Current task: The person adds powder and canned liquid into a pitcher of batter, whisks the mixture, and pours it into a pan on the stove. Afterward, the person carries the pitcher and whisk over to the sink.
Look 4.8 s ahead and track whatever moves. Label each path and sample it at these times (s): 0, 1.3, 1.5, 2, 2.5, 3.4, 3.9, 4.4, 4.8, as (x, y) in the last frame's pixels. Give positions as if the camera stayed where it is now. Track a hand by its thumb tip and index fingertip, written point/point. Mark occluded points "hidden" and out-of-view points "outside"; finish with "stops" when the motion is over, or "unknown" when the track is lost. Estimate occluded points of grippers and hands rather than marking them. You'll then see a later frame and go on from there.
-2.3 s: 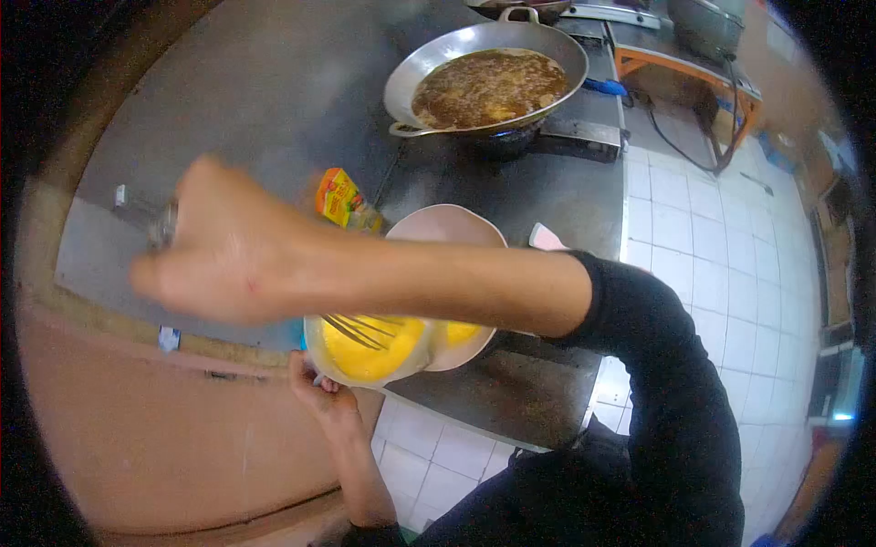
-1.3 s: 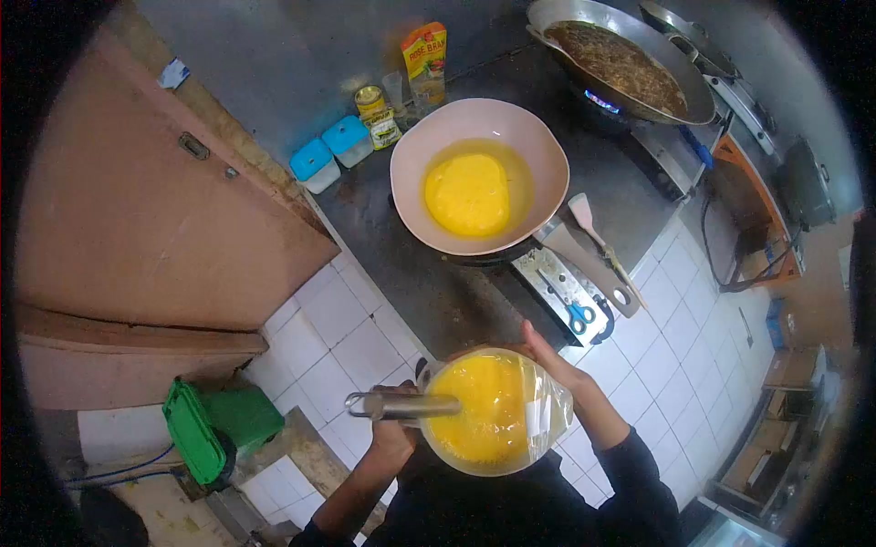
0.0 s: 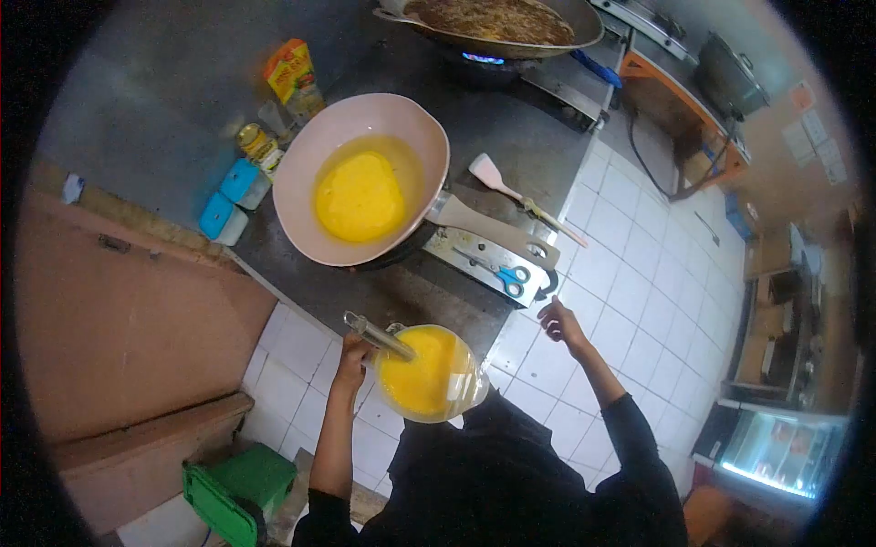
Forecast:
left hand: (366, 343)/(370, 334) (391, 494)/(391, 495) (410, 505)/(410, 506) (410, 503)/(410, 503) (412, 508)/(415, 508) (416, 509)/(414, 509) (412, 506)/(416, 506) (424, 504)/(424, 506) (412, 505)/(417, 506)
right hand: (549, 302)/(544, 319) (540, 294)/(543, 300) (537, 300)/(540, 301) (528, 310)/(533, 308) (541, 294)/(539, 303) (538, 297)/(538, 307) (534, 301)/(537, 303) (531, 310)/(535, 307) (543, 289)/(545, 296)

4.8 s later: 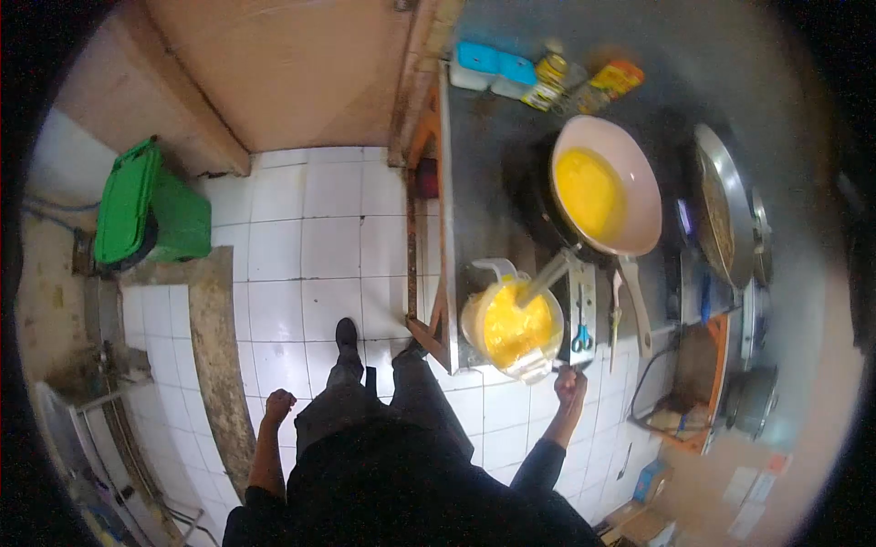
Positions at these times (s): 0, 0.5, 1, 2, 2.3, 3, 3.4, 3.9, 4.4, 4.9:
left hand: (289, 395)/(293, 401) (578, 399)/(589, 377) (592, 356)/(602, 339) (604, 387)/(621, 369) (490, 416)/(495, 403) (333, 403)/(335, 399) (309, 353)/(311, 359) (343, 219)/(342, 201) (486, 49)/(495, 43) (499, 49)/(504, 47)
right hand: (571, 366)/(569, 371) (578, 367)/(574, 368) (570, 369)/(567, 371) (579, 370)/(570, 364) (582, 350)/(571, 344) (583, 350)/(569, 338) (584, 355)/(569, 346) (489, 417)/(472, 419) (414, 267)/(376, 282) (495, 73)/(497, 77)

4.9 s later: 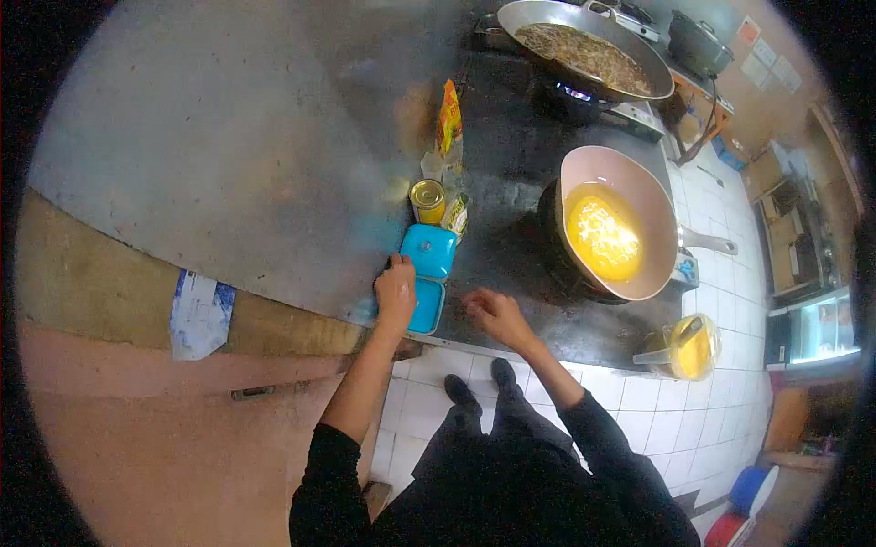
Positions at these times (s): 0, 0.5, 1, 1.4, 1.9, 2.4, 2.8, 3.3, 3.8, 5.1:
clear square container of white powder: (427, 325) (427, 325) (416, 308) (412, 303) (416, 306) (444, 335) (579, 364) (623, 376) (635, 378) (645, 376)
blue square lid: (420, 305) (452, 300) (481, 310) (501, 318) stops
small white plastic spoon: hidden hidden (408, 298) (408, 298) (407, 298) (503, 332) (606, 366) (651, 371) (653, 373) (715, 368)
left hand: (402, 273)/(401, 266) (431, 278)/(426, 264) (436, 341)/(384, 327) (436, 323)/(385, 319) (440, 330)/(390, 323) (469, 362)/(419, 341) (590, 394)/(566, 354) (632, 402)/(623, 370) (640, 409)/(637, 370) (645, 406)/(643, 367)
right hand: (470, 308)/(467, 300) (476, 284)/(486, 281) (462, 304)/(464, 292) (400, 305)/(413, 303) (397, 305)/(409, 309) (449, 341)/(462, 328) (616, 375)/(617, 373) (660, 377)/(659, 370) (665, 372)/(657, 374) (723, 373)/(717, 370)

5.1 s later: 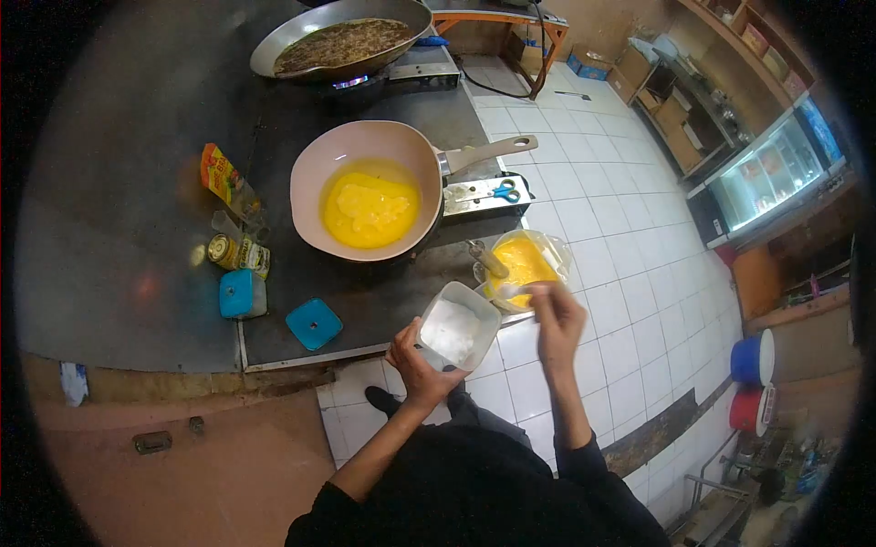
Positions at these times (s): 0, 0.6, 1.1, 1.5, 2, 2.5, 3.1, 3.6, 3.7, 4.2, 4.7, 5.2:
clear square container of white powder: (456, 328) (446, 332) (444, 328) (443, 327) (428, 333) (425, 327) (265, 365) (244, 349) (257, 363) (259, 349) stops
blue square lid: (313, 324) (313, 324) (313, 324) (313, 324) (313, 324) (313, 324) (309, 324) (247, 334) (235, 341) stops
blue square lid: (237, 293) (237, 293) (237, 293) (237, 293) (237, 293) (237, 293) (237, 293) (237, 293) (237, 293) (228, 292) (288, 305) (294, 314)
small white plastic spoon: (515, 290) (434, 330) (483, 297) (501, 288) (423, 327) (523, 273) (265, 367) hidden hidden hidden hidden hidden
left hand: (469, 360)/(419, 323) (466, 366)/(412, 337) (455, 359)/(402, 324) (454, 362)/(402, 323) (448, 361)/(392, 331) (439, 362)/(384, 325) (290, 376)/(247, 380) (268, 355)/(231, 364) (271, 356)/(236, 365) (265, 360)/(222, 370) (256, 349)/(224, 337) (253, 330)/(214, 317)
right hand: (536, 290)/(530, 290) (437, 330)/(435, 326) (508, 292)/(499, 297) (519, 301)/(514, 287) (432, 315)/(430, 321) (533, 286)/(530, 276) (323, 345)/(308, 326) (260, 351)/(248, 343) (249, 359)/(237, 352) (223, 311)/(214, 300) (280, 307)/(281, 295) (230, 292)/(237, 286)

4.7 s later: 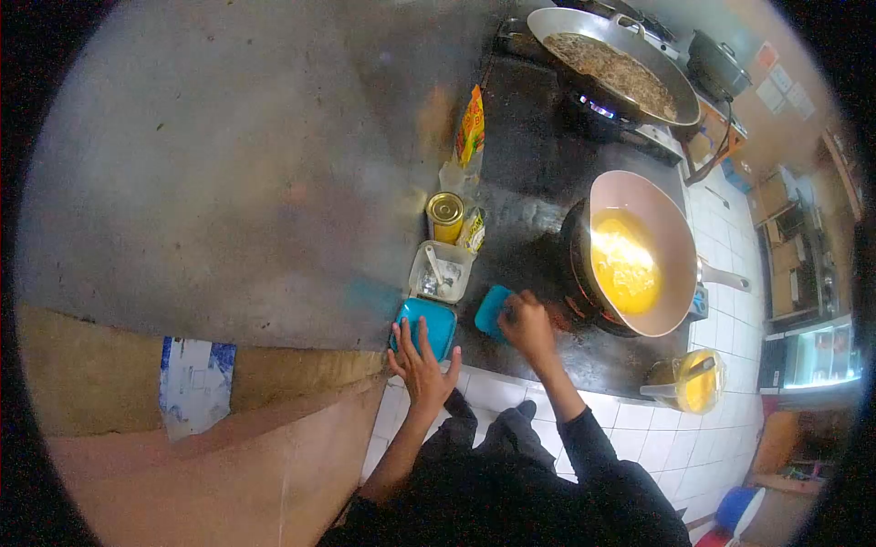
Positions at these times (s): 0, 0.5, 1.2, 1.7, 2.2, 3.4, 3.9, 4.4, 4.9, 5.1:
clear square container with a little white powder: (441, 272) (441, 272) (447, 279) (450, 299) (493, 327) (622, 376) (625, 370) (627, 383) (633, 388) (641, 389)
long cream-colored spoon: (434, 264) (450, 267) (473, 271) (497, 296) (581, 369) (701, 433) (677, 436) (723, 419) (719, 443) (686, 438)
left hand: (456, 351)/(420, 320) (463, 329)/(420, 293) (471, 301)/(429, 269) (484, 323)/(425, 288) (540, 384)/(521, 373) (676, 433)/(694, 442) (662, 435)/(700, 410) (666, 436)/(688, 415) (663, 437)/(686, 426) (673, 437)/(694, 427)
right hand: (501, 317)/(506, 304) (426, 262)/(436, 259) (479, 284)/(477, 270) (500, 314)/(501, 293) (583, 389)/(581, 371) (678, 441)/(697, 431) (667, 432)/(661, 435) (721, 431)/(716, 430) (702, 457)/(715, 448) (673, 456)/(679, 446)

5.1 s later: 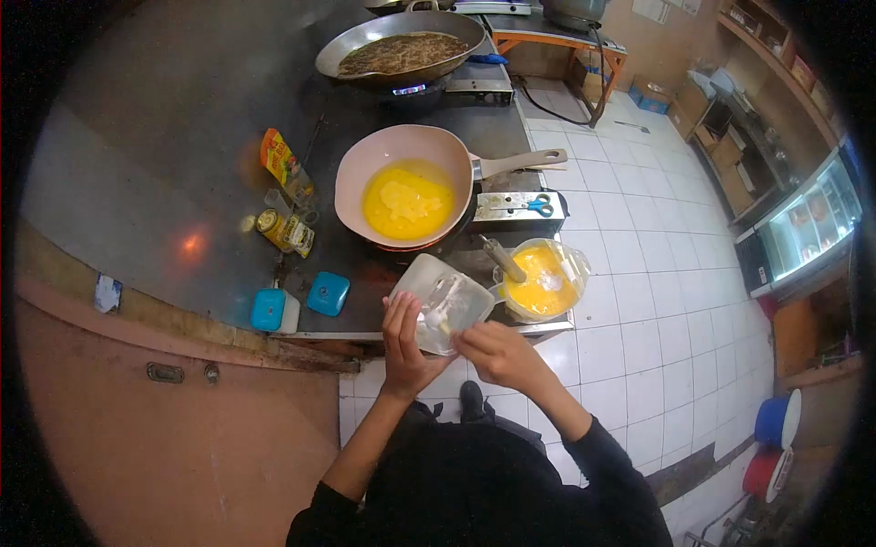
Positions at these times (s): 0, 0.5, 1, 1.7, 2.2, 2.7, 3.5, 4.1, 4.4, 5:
clear square container with a little white powder: (442, 304) (536, 234) (571, 216) (565, 220) (570, 225) (571, 224) (571, 222) (580, 214) (579, 222) (578, 233)
long cream-colored spoon: (449, 328) (534, 265) (562, 251) (559, 253) (580, 254) (578, 255) (584, 241) (575, 234) (575, 250) (574, 278)
left hand: (458, 336)/(417, 304) (538, 294)/(536, 244) (548, 252)/(583, 218) (546, 258)/(575, 231) (550, 265)/(572, 220) unknown
right hand: (477, 361)/(462, 344) (555, 299)/(546, 287) (575, 269)/(568, 256) (572, 265)/(565, 251) (582, 259)/(584, 256) (580, 256)/(578, 257) (587, 267)/(584, 254) (584, 257)/(578, 248) (579, 276)/(569, 259) (579, 298)/(572, 274)

